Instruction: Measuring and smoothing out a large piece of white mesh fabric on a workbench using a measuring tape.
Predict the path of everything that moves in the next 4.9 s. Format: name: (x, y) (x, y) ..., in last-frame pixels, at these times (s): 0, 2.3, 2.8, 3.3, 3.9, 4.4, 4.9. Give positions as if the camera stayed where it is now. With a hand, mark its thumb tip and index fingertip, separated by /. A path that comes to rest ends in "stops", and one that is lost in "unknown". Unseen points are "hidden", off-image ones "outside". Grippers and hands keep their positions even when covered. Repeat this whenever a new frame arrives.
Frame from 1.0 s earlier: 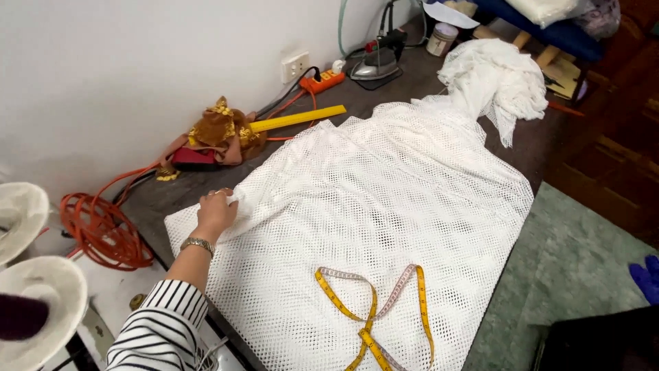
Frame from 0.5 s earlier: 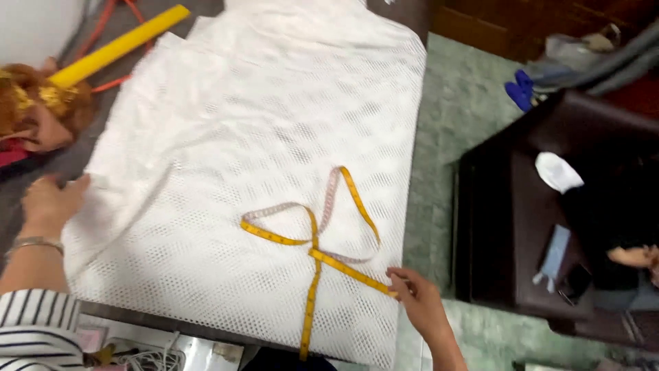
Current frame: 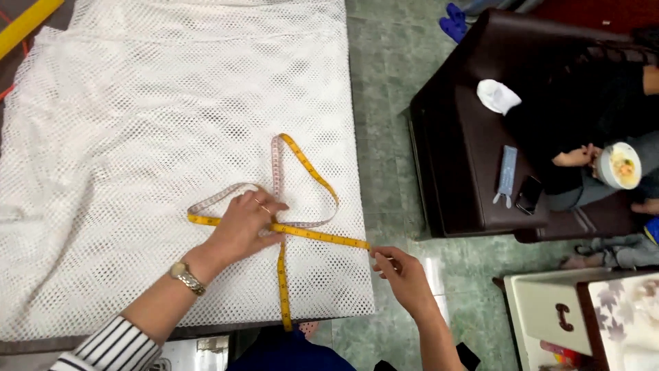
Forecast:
white mesh fabric: (185, 144) (185, 144) (242, 157) (219, 167) (226, 160) (229, 128) (227, 131)
yellow measuring tape: (280, 225) (197, 98) (234, 113) stops
left hand: (284, 240)/(286, 209) (181, 67)/(180, 66) (301, 259)/(303, 240) (192, 258)/(176, 235) outside (6, 202)/outside (22, 207)/outside
right hand: (378, 257)/(370, 253) (395, 286)/(386, 282) (383, 288)/(375, 287) (389, 281)/(380, 271) (376, 275)/(387, 253) (334, 259)/(341, 233) (327, 247)/(333, 224)

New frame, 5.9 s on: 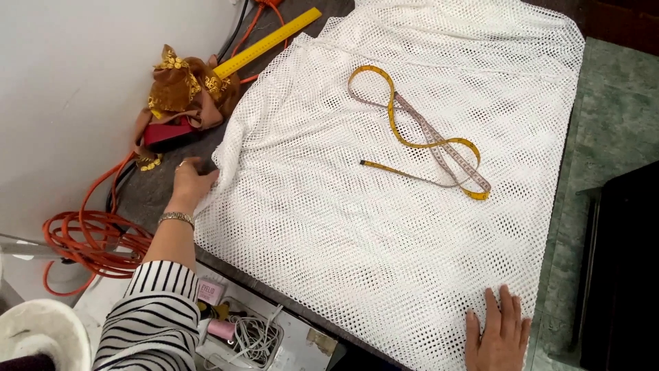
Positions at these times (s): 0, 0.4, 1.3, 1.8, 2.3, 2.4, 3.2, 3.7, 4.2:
white mesh fabric: (396, 155) (399, 160) (382, 164) (380, 166) (379, 165) (378, 169) (363, 190) stops
left hand: (218, 173)/(200, 161) (240, 176)/(221, 179) (166, 160)/(155, 164) (161, 185)/(143, 186) (172, 189)/(125, 210) (173, 205)/(131, 210) (151, 194)/(124, 183) (211, 211)/(213, 189) (282, 235)/(283, 228)

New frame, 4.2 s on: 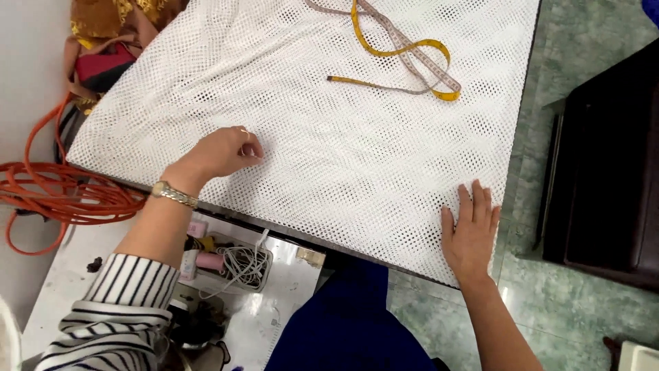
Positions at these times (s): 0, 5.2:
left hand: (254, 160)/(254, 154) (353, 194)/(321, 220)
right hand: (445, 208)/(461, 187) (455, 218)/(483, 193)

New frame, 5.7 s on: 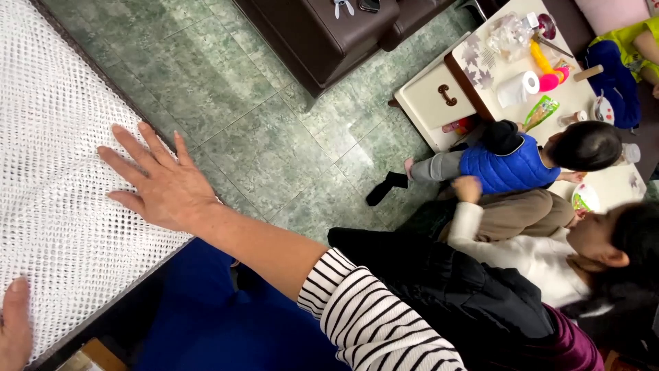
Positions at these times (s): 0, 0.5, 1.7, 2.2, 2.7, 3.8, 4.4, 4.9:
left hand: (25, 275)/(34, 322) (24, 276)/(20, 337) unknown
right hand: (112, 200)/(103, 149) (112, 199)/(102, 148) (113, 196)/(102, 148) (102, 194)/(96, 147) (96, 193)/(94, 144) (218, 178)/(203, 169) (213, 187)/(200, 182) (215, 203)/(201, 200)

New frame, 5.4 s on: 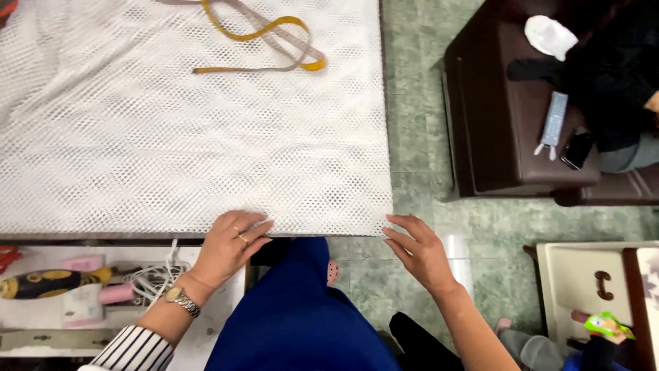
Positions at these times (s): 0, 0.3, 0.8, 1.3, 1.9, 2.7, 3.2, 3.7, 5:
left hand: (268, 237)/(273, 224) (265, 236)/(272, 226) (261, 240)/(265, 218) (251, 239)/(254, 213) (251, 225)/(248, 203) (318, 147)/(315, 125) (357, 157)/(352, 139) (349, 65)/(345, 48) (336, 17)/(319, 32)
right hand: (387, 239)/(381, 231) (386, 237)/(381, 230) (384, 235)/(382, 223) (373, 237)/(367, 218) (382, 191)/(377, 181) (418, 128)/(407, 129) (502, 103)/(490, 108) outside outside

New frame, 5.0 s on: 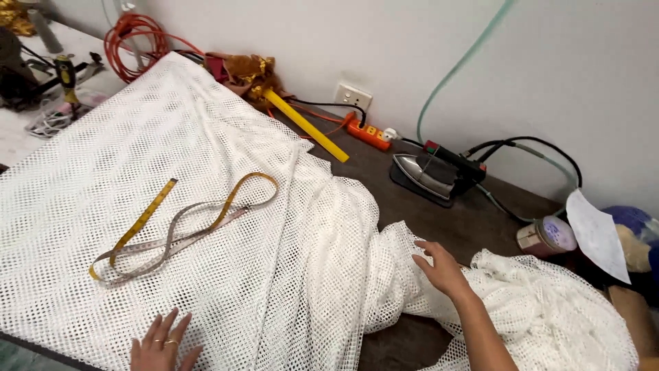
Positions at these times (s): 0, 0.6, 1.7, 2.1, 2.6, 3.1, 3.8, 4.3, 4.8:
white mesh fabric: (221, 242) (221, 242) (221, 242) (221, 242) (221, 242) (221, 242) (221, 242) (193, 215) (195, 216)
yellow ruler: (306, 125) (306, 125) (410, 189) (393, 169) (379, 157) stops
orange extension cord: (327, 131) (327, 131) (327, 131) (327, 131) (312, 144) (297, 125) (326, 106) (317, 100) (317, 100)
left hand: (201, 349)/(186, 317) (248, 286)/(231, 260) (252, 282)/(236, 252) (253, 278)/(239, 248) (253, 306)/(233, 280) (249, 311)/(229, 288) (250, 307)/(229, 281) (259, 281)/(232, 261) (251, 280)/(233, 249)
right hand: (415, 259)/(414, 246) (350, 170)/(348, 163) (451, 230)/(449, 211) (407, 197)/(405, 191) (320, 143)/(321, 143) (308, 126)/(314, 124) (365, 108)/(366, 110) (290, 140)/(299, 136) (295, 143)/(302, 135)

